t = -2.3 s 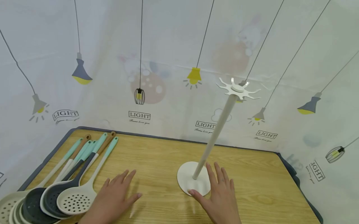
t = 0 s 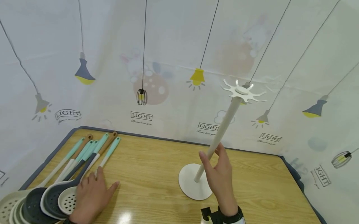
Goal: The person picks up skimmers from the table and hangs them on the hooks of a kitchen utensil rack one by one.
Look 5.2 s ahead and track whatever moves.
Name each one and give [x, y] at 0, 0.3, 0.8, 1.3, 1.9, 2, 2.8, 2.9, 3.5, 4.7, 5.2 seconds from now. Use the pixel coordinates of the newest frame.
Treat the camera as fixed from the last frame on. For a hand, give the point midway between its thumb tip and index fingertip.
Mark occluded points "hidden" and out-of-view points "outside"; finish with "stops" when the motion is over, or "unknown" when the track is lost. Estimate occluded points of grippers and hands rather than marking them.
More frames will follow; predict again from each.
white utensil rack with hooks: [218, 138] [218, 137] [218, 137] [218, 138] [218, 138] [218, 138] [219, 140] [219, 140] [218, 142] [200, 151] [193, 156]
right hand: [207, 145] [205, 141] [208, 138] [207, 142] [207, 142] [207, 142] [208, 144] [208, 144] [207, 147] [192, 159] [187, 164]

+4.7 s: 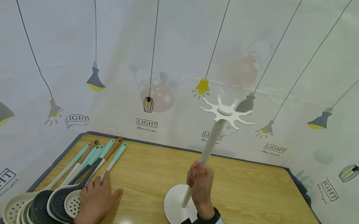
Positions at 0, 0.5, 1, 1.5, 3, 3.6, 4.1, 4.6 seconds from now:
white utensil rack with hooks: [204, 159] [198, 163] [193, 167] [190, 170] [184, 174] stops
left hand: [119, 177] [119, 176] [119, 176] [119, 176] [119, 176] [117, 175] [116, 176] [111, 175]
right hand: [196, 166] [191, 171] [188, 175] [184, 178] [180, 183] stops

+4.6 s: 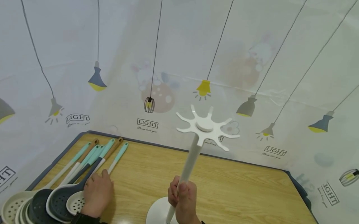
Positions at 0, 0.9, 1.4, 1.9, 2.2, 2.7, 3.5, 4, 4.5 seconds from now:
white skimmer with mint handle: [103, 180] [107, 180] [115, 177] [120, 174] [120, 173] [120, 173] [122, 173] [124, 171] [121, 166]
left hand: [111, 175] [112, 174] [120, 169] [125, 168] [126, 167] [127, 167] [131, 168] [133, 164] [130, 159]

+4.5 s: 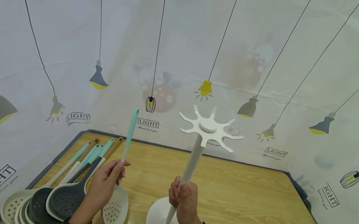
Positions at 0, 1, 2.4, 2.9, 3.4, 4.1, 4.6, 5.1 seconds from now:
white skimmer with mint handle: [122, 166] [130, 165] [149, 170] [150, 170] [151, 170] [152, 172] [157, 172] [157, 171]
left hand: [131, 159] [138, 160] [156, 166] [156, 167] [157, 167] [158, 169] [160, 171] [161, 170]

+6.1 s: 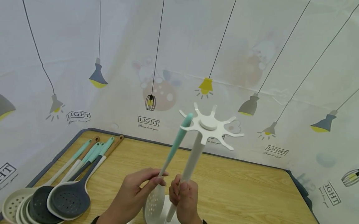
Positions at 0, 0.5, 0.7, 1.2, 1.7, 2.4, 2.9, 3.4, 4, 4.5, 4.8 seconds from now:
left hand: [165, 172] [167, 175] [169, 176] [163, 170] [159, 167] [144, 167] [125, 162] [111, 163] [99, 166] [94, 171] [88, 170]

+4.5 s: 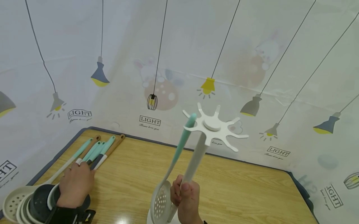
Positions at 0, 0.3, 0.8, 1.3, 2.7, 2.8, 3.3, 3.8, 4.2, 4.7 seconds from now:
dark gray skimmer with mint handle: [89, 174] [89, 174] [89, 173] [89, 172] [95, 170] [96, 170] [97, 169] [99, 166] [100, 165] [104, 166]
left hand: [95, 170] [89, 169] [90, 169] [91, 171] [96, 170] [96, 170] [99, 170] [105, 164] [107, 163] [113, 161]

